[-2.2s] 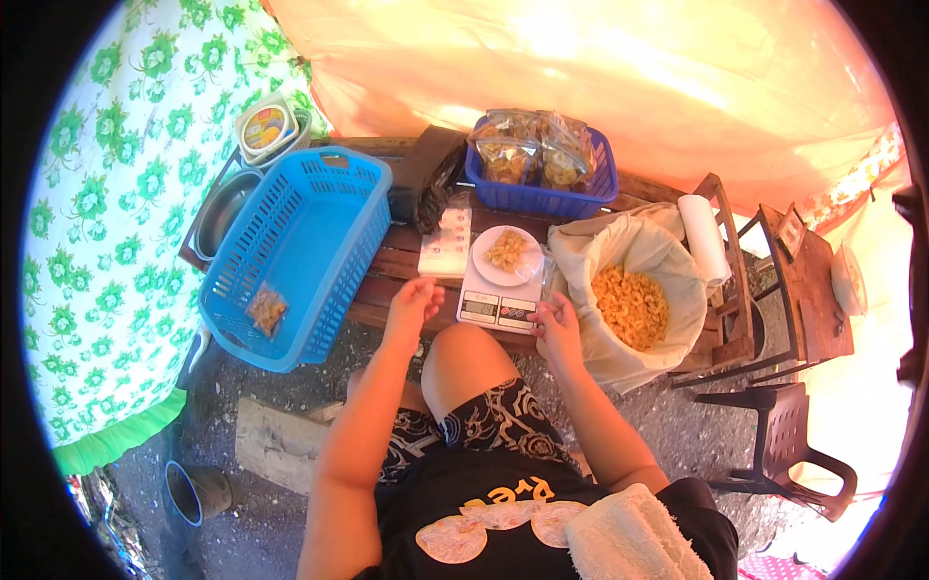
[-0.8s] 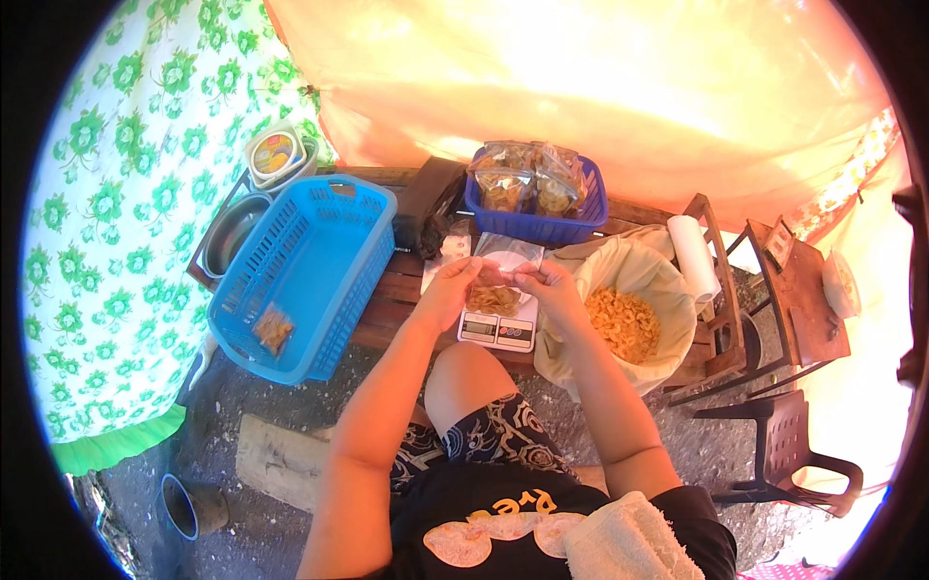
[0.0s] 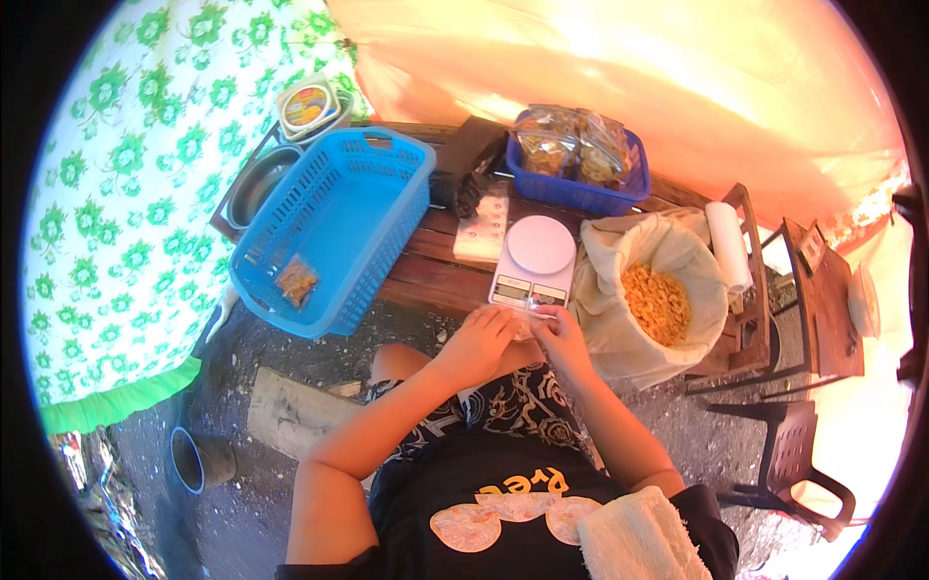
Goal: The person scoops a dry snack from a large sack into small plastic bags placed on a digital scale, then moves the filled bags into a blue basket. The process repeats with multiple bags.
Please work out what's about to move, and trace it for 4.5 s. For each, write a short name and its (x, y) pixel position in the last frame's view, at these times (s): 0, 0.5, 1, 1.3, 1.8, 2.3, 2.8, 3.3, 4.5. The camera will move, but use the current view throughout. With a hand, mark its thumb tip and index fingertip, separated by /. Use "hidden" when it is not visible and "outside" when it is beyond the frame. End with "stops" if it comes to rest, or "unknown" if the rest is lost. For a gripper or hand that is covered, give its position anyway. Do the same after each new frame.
small filled snack bag: (523, 322) (423, 291) (336, 272) (350, 312) (338, 313) (330, 274) stops
dark blue basket of packed snacks: (578, 162) (578, 162) (578, 162) (578, 162) (578, 162) (578, 162) (578, 162) (578, 162) (645, 175)
left hand: (500, 346)/(518, 322) (411, 315)/(413, 297) (337, 283)/(331, 282) (344, 321)/(336, 315) (331, 292)/(313, 285) (371, 306)/(352, 284) (372, 314)/(359, 294) (369, 314)/(357, 292) (367, 308)/(353, 292)
right hand: (534, 324)/(537, 312) (443, 215)/(430, 195) (397, 271)/(384, 266) (405, 275)/(392, 269) (403, 273)/(390, 265) (458, 169)/(458, 157) (479, 166)/(482, 172) (479, 160)/(473, 166) (593, 185)/(602, 183)

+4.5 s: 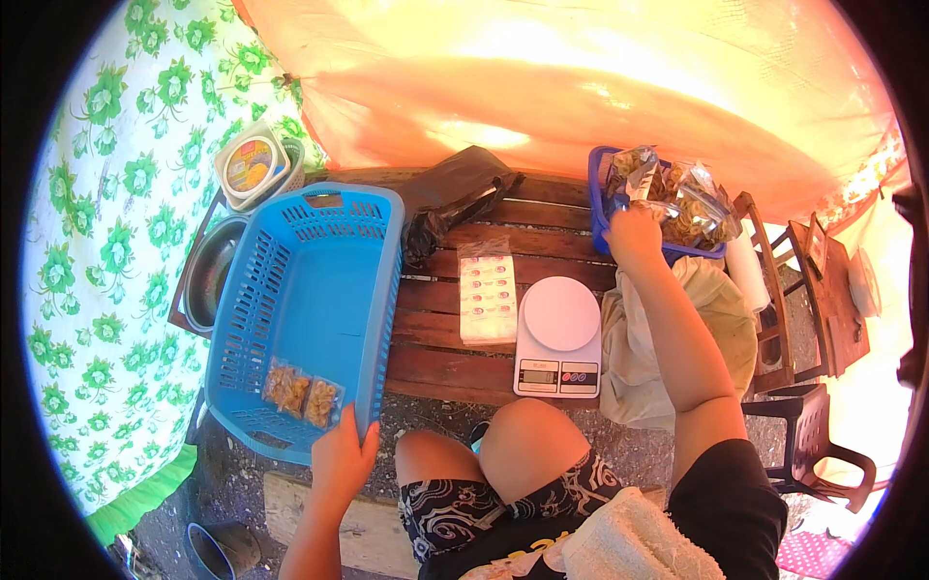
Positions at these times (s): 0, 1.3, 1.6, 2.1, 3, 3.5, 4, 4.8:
large light blue basket: (308, 319) (340, 307) (359, 319) (364, 319) stops
black plastic bag bundle: (450, 196) (505, 218) (530, 218) stops
pack of empty plastic bags: (486, 294) (486, 294) (486, 294) (486, 294) (477, 299) (492, 293) (495, 275) (498, 281)
left hand: (374, 428)/(352, 409) (425, 407)/(401, 394) (449, 420)/(425, 415) (475, 418)/(437, 386) (523, 398)/(499, 372) (510, 365)/(480, 341) (517, 371)/(496, 347) (525, 351)/(535, 338)
right hand: (605, 225)/(613, 221) (571, 248)/(573, 243) (579, 275)/(587, 265) (698, 410)/(699, 399) (484, 282)/(501, 256) (507, 265)/(515, 249) (492, 318)/(495, 300) (625, 316)/(610, 320)

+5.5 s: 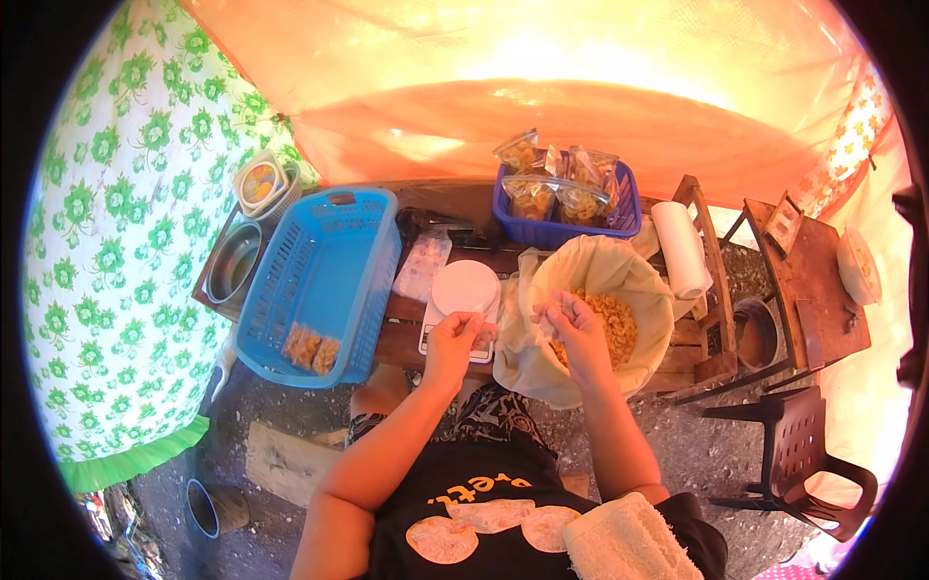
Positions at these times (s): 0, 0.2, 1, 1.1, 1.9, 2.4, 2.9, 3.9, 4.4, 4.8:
clear zip bag: (508, 312) (513, 303) (552, 308) (540, 298) (523, 275) (564, 286) (542, 284) (584, 327) stops
handful of yellow snack chips: hidden hidden hidden hidden hidden hidden (590, 320) (609, 305) (603, 301) (612, 305)
left hand: (479, 318)/(481, 317) (496, 312)/(492, 283) (539, 265)/(532, 265) (526, 265)/(517, 266) (523, 268)/(516, 267) (549, 274)/(546, 268) (544, 278)/(546, 271) (582, 318)/(585, 308) (586, 313)/(594, 283) (586, 321)/(595, 285)
right hand: (557, 306)/(549, 297) (538, 323)/(537, 309) (610, 291)/(612, 286) (611, 307)/(613, 297) (602, 330)/(625, 327) (585, 328)/(596, 306) (590, 331)/(589, 313) (615, 308)/(606, 294) (613, 292)/(605, 285) (626, 297)/(614, 290)

